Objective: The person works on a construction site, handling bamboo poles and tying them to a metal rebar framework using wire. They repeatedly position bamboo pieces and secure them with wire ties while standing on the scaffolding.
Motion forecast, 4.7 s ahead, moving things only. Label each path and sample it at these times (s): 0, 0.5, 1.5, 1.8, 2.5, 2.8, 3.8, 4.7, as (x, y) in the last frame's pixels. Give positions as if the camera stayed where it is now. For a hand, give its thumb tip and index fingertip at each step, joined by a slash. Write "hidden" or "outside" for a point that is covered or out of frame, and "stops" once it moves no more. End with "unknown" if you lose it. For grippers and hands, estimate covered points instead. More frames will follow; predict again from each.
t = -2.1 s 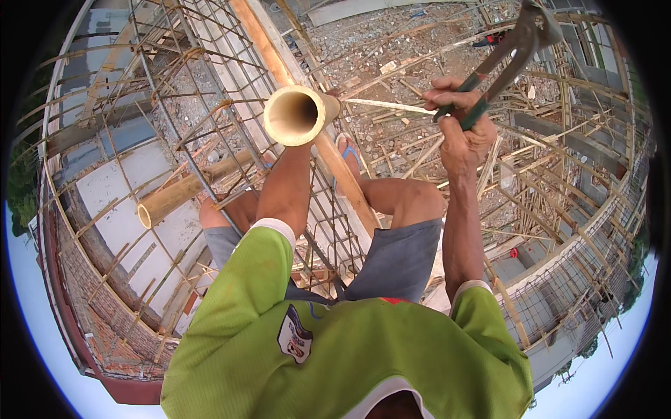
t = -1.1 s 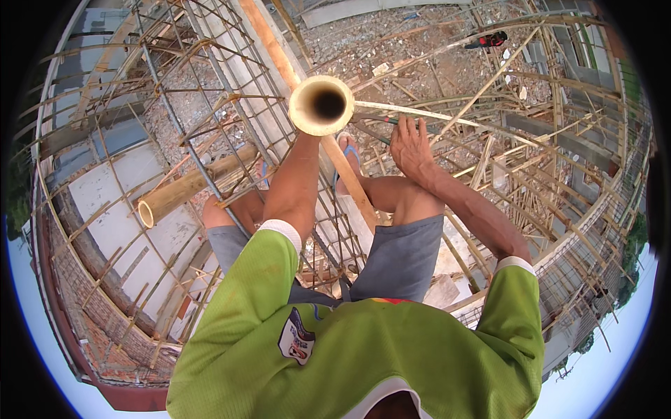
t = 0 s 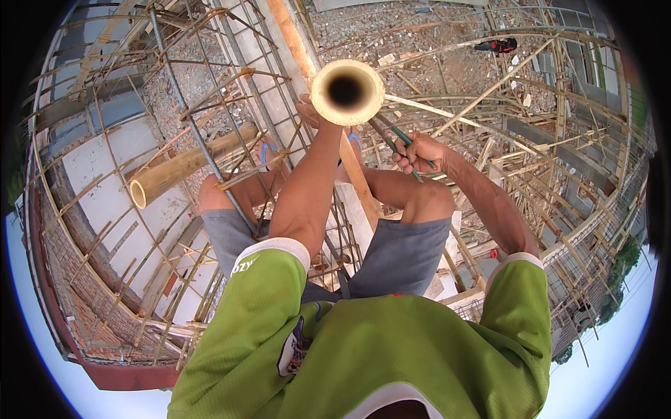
green-handled metal pincers: (391, 134) (374, 142) (421, 104) (400, 125) (396, 127) (420, 100) (395, 133) (368, 138)
left hand: (312, 90)/(314, 99) (373, 112)/(382, 125) (382, 139)/(379, 137) (386, 122)/(387, 121) (391, 118)/(388, 106) (382, 130)/(371, 119) (366, 165)/(352, 160) (361, 184)/(349, 175)
right hand: (411, 162)/(406, 151) (381, 169)/(378, 153) (425, 98)/(422, 93) (425, 144)/(424, 136) (411, 146)/(410, 132) (424, 110)/(417, 103) (414, 152)/(410, 152) (378, 162)/(358, 151)

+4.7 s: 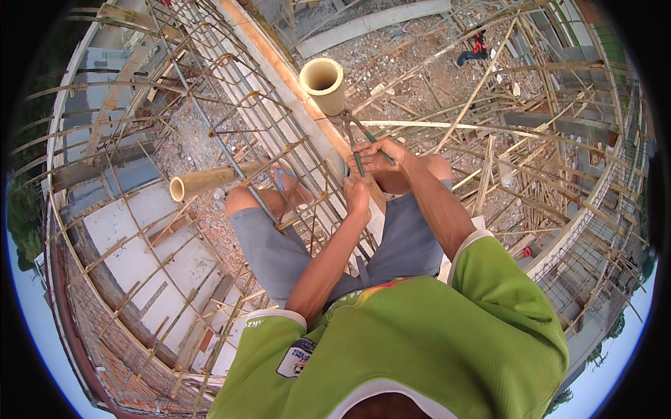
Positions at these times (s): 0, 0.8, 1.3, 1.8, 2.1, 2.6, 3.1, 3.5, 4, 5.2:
green-handled metal pincers: (358, 137) (367, 121) (365, 122) (356, 136) (369, 124) (377, 138) (402, 141) (341, 68) (344, 105) (344, 105)
left hand: (363, 179)/(352, 177) (317, 163)/(286, 156) (316, 160)/(285, 155) (321, 160)/(288, 154) (331, 154)/(297, 146) (325, 156)/(292, 151) (324, 158)/(288, 151) (330, 162)/(292, 154) (325, 165)/(287, 153) (325, 164)/(287, 150)
right hand: (370, 154)/(353, 151) (384, 142)/(386, 137) (387, 131)/(389, 130) (372, 163)/(367, 159) (376, 147)/(374, 149) (370, 148)/(361, 141) (379, 175)/(369, 168) (336, 88)/(328, 74) (337, 117)/(341, 97) (421, 259)/(437, 241)

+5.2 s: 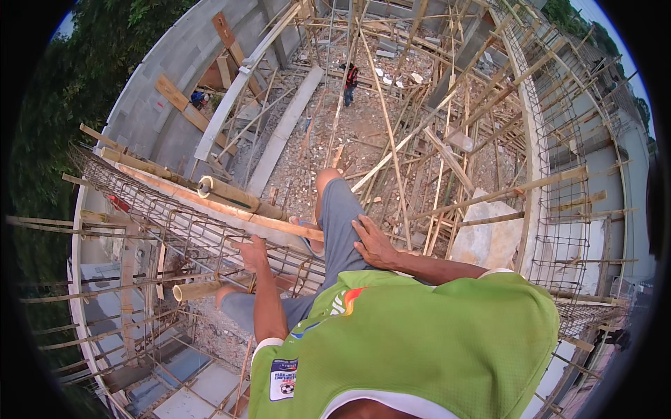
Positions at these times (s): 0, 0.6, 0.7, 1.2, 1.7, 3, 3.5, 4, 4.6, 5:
green-handled metal pincers: (206, 190) (206, 190) (206, 190) (206, 190) (206, 190) (206, 190) (229, 203) (229, 201) (231, 199) (222, 186)
left hand: (254, 238)/(229, 245) (254, 244)/(245, 242) (254, 246)/(246, 244) (242, 241)/(226, 242) (208, 258)/(206, 261) (176, 284)/(164, 283) (170, 277)/(161, 280) (181, 276)/(178, 280) (181, 278)/(179, 277) (184, 280)/(180, 277)
right hand: (359, 244)/(355, 222) (352, 241)/(353, 216) (366, 230)/(372, 209) (416, 184)/(419, 182) (458, 151)/(458, 150) (220, 205)/(210, 190) (196, 196)/(196, 185) (210, 193)/(203, 179) (215, 193)/(203, 177) (220, 195)/(208, 178)

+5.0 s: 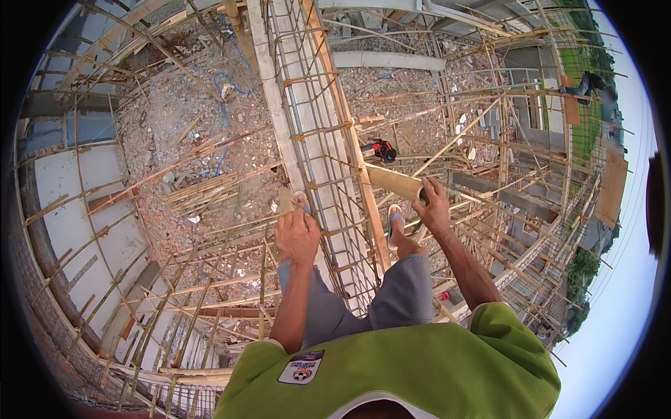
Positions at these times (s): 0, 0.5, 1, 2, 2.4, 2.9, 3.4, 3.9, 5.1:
left hand: (306, 216)/(301, 205) (305, 219)/(300, 211) (303, 224)/(299, 210) (293, 199)/(279, 195) (295, 203)/(284, 200) (289, 212)/(285, 208) (289, 214)/(288, 208) (285, 216)/(285, 211) outside
right hand: (416, 202)/(425, 179) (413, 205)/(423, 182) (410, 205)/(418, 182) (396, 199)/(403, 179) (396, 203)/(404, 182) (393, 211)/(400, 191) (395, 213)/(402, 194) (406, 209)/(412, 192) (411, 225)/(431, 209)

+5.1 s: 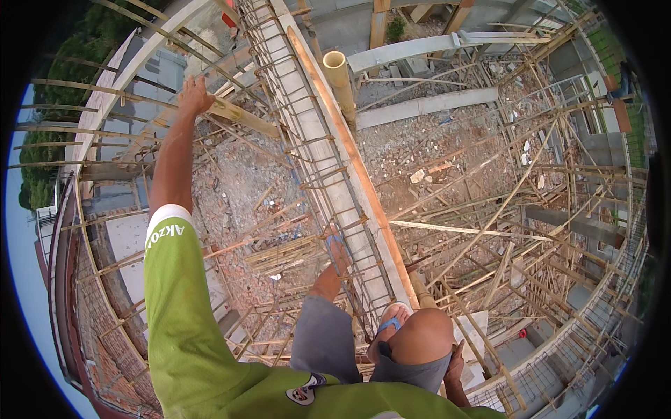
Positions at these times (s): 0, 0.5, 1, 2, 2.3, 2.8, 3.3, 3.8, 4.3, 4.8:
green-handled metal pincers: hidden (464, 368) (495, 211) (211, 100) (212, 95) stops
left hand: (211, 99)/(202, 77) (213, 111)/(204, 90) (210, 106)/(197, 88) (206, 109)/(201, 96) (205, 110)/(199, 101) (193, 89)/(199, 91) (201, 94)/(208, 99) (203, 101)/(209, 105) stops
right hand: (444, 355)/(463, 341) (468, 373)/(470, 373) (521, 246)/(524, 242) (185, 89)/(198, 85) (252, 57)/(254, 46) (314, 54)/(331, 60) stops

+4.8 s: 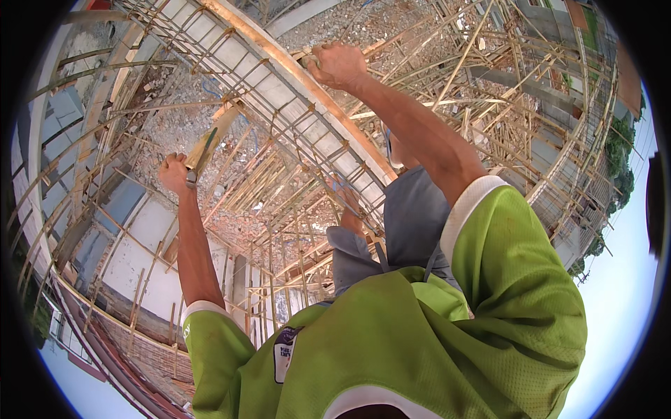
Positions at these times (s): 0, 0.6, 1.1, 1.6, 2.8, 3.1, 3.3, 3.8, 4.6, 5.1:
left hand: (172, 155)/(177, 153) (171, 153)/(176, 151) (168, 153)/(173, 150) (169, 158)/(174, 157) (155, 168)/(154, 163) (189, 186)/(173, 179) (195, 170)/(176, 169) (181, 164)/(164, 165) (338, 70)/(329, 40) (387, 127)/(393, 101)
right hand: (311, 60)/(321, 57) (310, 60)/(321, 58) (313, 61)/(321, 58) (321, 71)/(324, 67) (316, 58)/(320, 56) (315, 56)/(318, 53) (314, 59)/(316, 55) (375, 52)/(371, 44) (387, 194)/(386, 200) (402, 217)/(395, 223)

